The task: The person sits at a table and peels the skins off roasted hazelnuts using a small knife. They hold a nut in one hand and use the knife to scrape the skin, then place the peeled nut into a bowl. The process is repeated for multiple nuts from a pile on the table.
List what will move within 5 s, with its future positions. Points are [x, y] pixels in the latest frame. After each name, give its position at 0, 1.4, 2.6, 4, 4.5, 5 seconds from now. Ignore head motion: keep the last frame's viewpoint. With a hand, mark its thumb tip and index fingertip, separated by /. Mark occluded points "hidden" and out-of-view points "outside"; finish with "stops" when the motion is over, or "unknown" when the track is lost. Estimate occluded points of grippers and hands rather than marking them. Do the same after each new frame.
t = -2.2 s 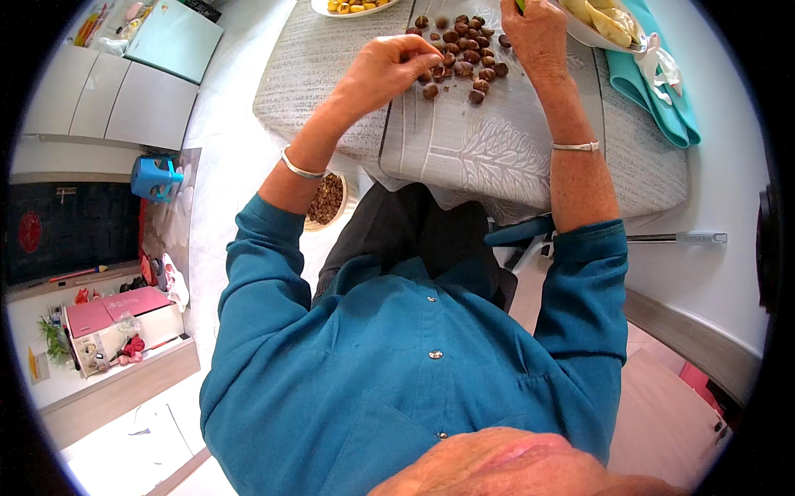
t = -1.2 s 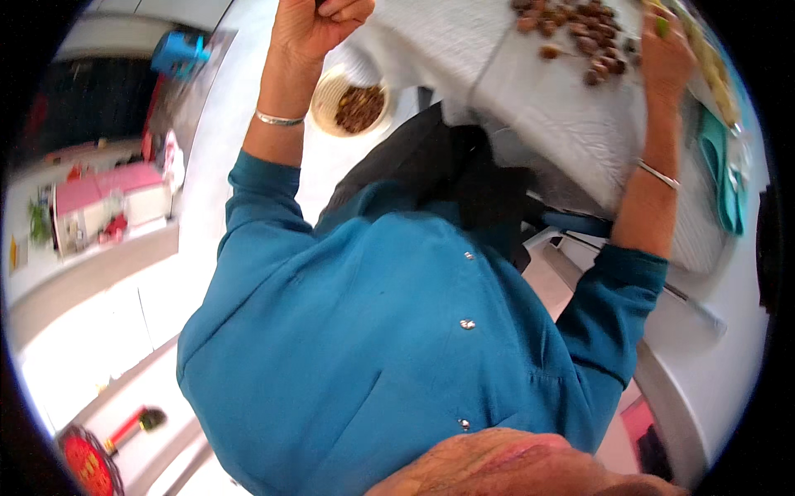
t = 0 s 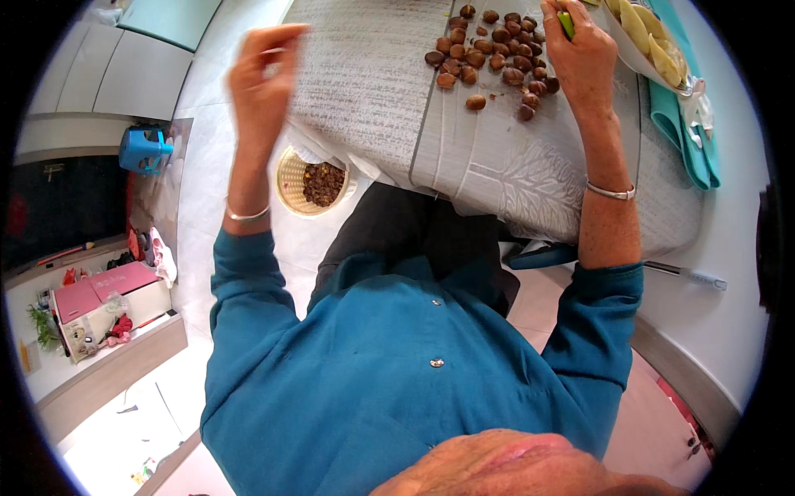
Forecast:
small knife with green handle: [563, 17] [552, 17] [578, 12] outside outside [530, 37]
chestnut: hidden [455, 38] outside outside outside outside
left hand: [297, 51]/[299, 34] [443, 34]/[464, 38] [489, 4]/outside outside outside outside
right hand: [549, 8]/[556, 10] [517, 21]/[512, 14] [572, 14]/[551, 12] [530, 37]/outside [517, 38]/outside [541, 32]/[517, 18]

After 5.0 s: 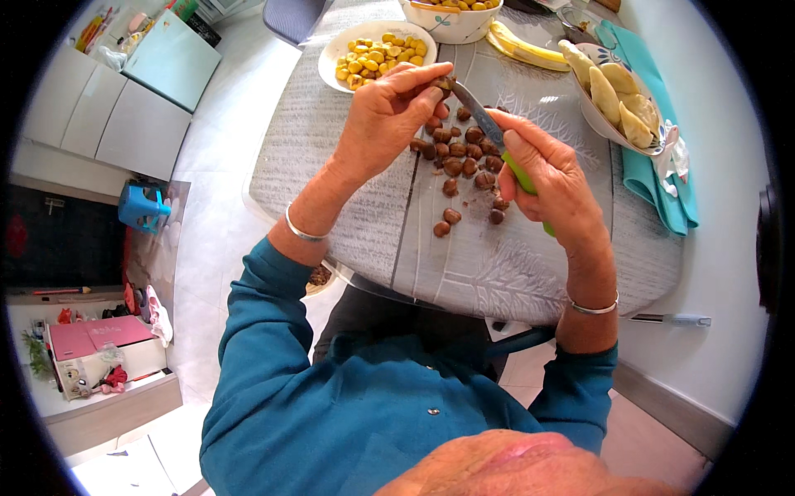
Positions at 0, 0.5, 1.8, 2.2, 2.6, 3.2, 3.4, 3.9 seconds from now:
small knife with green handle: [499, 140] [508, 139] [525, 116] [522, 118] [526, 123] [529, 120] [521, 122] [507, 110]
chestnut: [442, 84] [441, 81] [490, 120] [487, 124] [487, 138] [498, 136] [492, 134] [416, 63]
left hand: [435, 95]/[449, 69] [429, 85]/[445, 68] [464, 118]/[480, 108] [466, 124]/[478, 114] [464, 125]/[477, 124] [473, 129]/[495, 125] [469, 130]/[494, 123] [397, 63]/[420, 45]
right hand: [510, 136]/[488, 118] [522, 129]/[495, 119] [496, 132]/[497, 115] [496, 139]/[491, 118] [490, 150]/[494, 127] [504, 146]/[500, 121] [498, 143]/[492, 119] [514, 134]/[511, 87]

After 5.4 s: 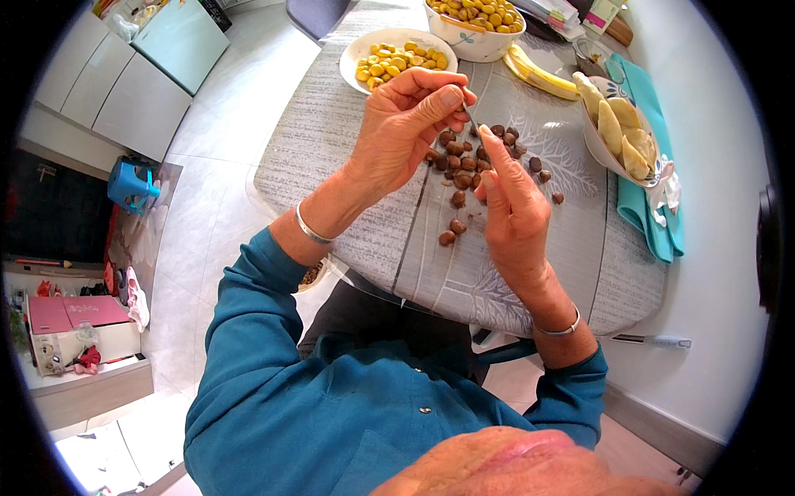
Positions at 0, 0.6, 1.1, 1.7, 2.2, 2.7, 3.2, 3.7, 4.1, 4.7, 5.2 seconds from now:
small knife with green handle: [477, 128] [479, 124] [522, 145] [547, 148] [537, 151] [539, 158] [534, 152] [529, 149] stops
chestnut: [457, 97] [461, 105] [476, 119] [505, 143] [503, 156] [501, 164] [504, 153] [499, 156] stops
left hand: [444, 91]/[461, 79] [455, 96]/[464, 90] [469, 113]/[490, 105] [496, 155]/[504, 129] [493, 156]/[499, 144] [486, 156]/[499, 153] [487, 157]/[498, 146] [488, 151]/[489, 148] [485, 156]/[485, 150] [482, 150]/[480, 146] [482, 149]/[480, 144]
right hand: [484, 177]/[485, 131] [506, 175]/[492, 132] [510, 153]/[507, 133] [522, 155]/[514, 144] [515, 154]/[510, 150] [519, 157]/[512, 157] [524, 152]/[512, 149] [509, 158]/[501, 155] [503, 160]/[500, 148] [514, 159]/[500, 150] [502, 159]/[497, 149]

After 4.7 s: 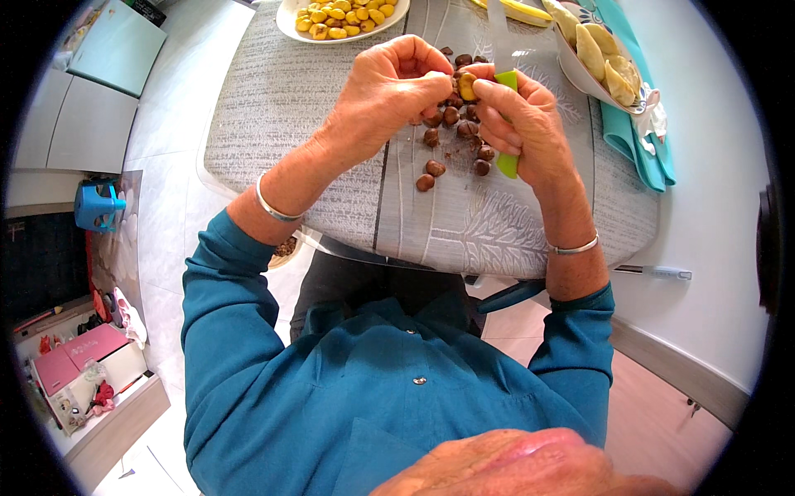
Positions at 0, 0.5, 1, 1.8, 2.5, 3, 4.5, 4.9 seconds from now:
small knife with green handle: [504, 72] [504, 72] [501, 72] [510, 96] [509, 100] [498, 109] [483, 254] [470, 248]
chestnut: [466, 86] [468, 81] [466, 81] [484, 77] [484, 72] [472, 79] [397, 189] [386, 196]
left hand: [450, 81]/[447, 77] [450, 80]/[446, 75] [451, 85]/[444, 81] [439, 69]/[438, 70] [430, 52]/[442, 68] [461, 83]/[470, 66] [394, 197]/[395, 178] [382, 213]/[358, 187]
right hand: [489, 87]/[470, 79] [475, 88]/[467, 79] [482, 87]/[465, 78] [505, 68]/[466, 72] [509, 62]/[478, 90] [500, 70]/[472, 91] [477, 275]/[477, 248] [463, 268]/[469, 249]

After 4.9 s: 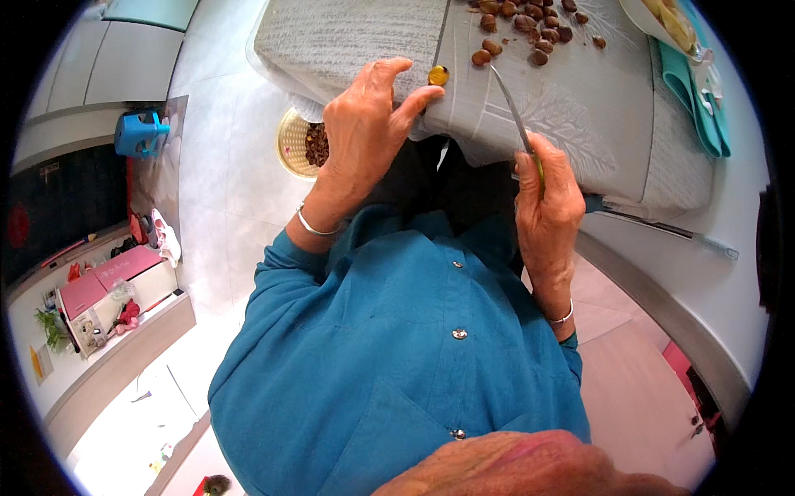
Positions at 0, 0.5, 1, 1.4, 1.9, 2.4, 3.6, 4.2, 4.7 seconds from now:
small knife with green handle: [524, 136] [477, 103] [476, 101] [478, 89] [487, 80] [496, 80] [535, 71] [558, 76] [554, 78]
chestnut: [437, 76] [442, 76] [443, 77] [450, 69] [456, 63] [445, 66] [280, 148] hidden hidden
left hand: [433, 93]/[408, 63] [446, 93]/[431, 79] [444, 91]/[435, 79] [450, 88]/[432, 70] [457, 77]/[443, 51] [444, 86]/[437, 55] [273, 138]/[279, 130] [303, 70]/[299, 57] [492, 55]/[487, 33]
right hand: [516, 158]/[523, 137] [496, 133]/[494, 105] [496, 132]/[495, 105] [495, 113]/[497, 95] [498, 101]/[501, 88] [502, 104]/[506, 85] [536, 92]/[536, 76] [557, 95]/[542, 88] [552, 96]/[539, 93]

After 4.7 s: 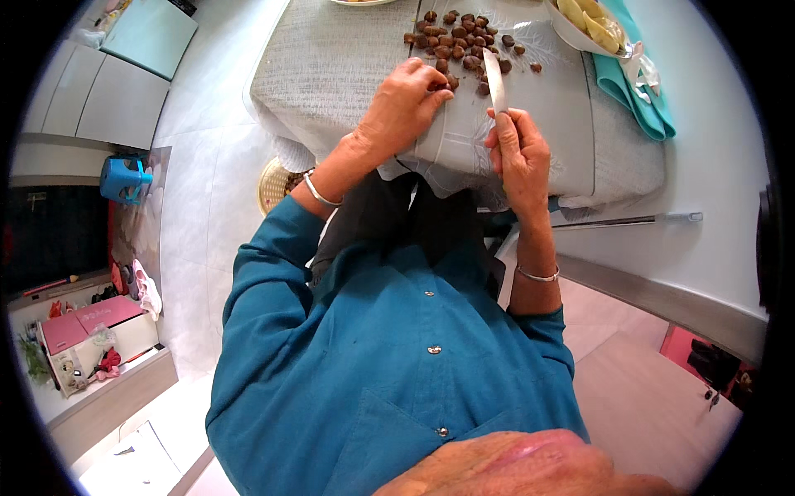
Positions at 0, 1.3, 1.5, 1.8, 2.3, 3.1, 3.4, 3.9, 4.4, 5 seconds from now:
small knife with green handle: [499, 102] [460, 20] [453, 27] [453, 27] [452, 28] [451, 27] [450, 26] [451, 27] [448, 31] [444, 30]
chestnut: [440, 87] outside outside outside outside outside outside outside stops
left hand: [448, 92]/[444, 75] outside outside outside outside outside [408, 1]/outside outside stops
right hand: [500, 117]/[489, 117] [476, 50]/[466, 20] [471, 56]/[462, 25] [471, 57]/[461, 26] [472, 58]/[462, 26] [471, 60]/[461, 26] [468, 61]/[460, 26] [470, 61]/[459, 27] [473, 62]/[459, 29] [460, 63]/[452, 29]

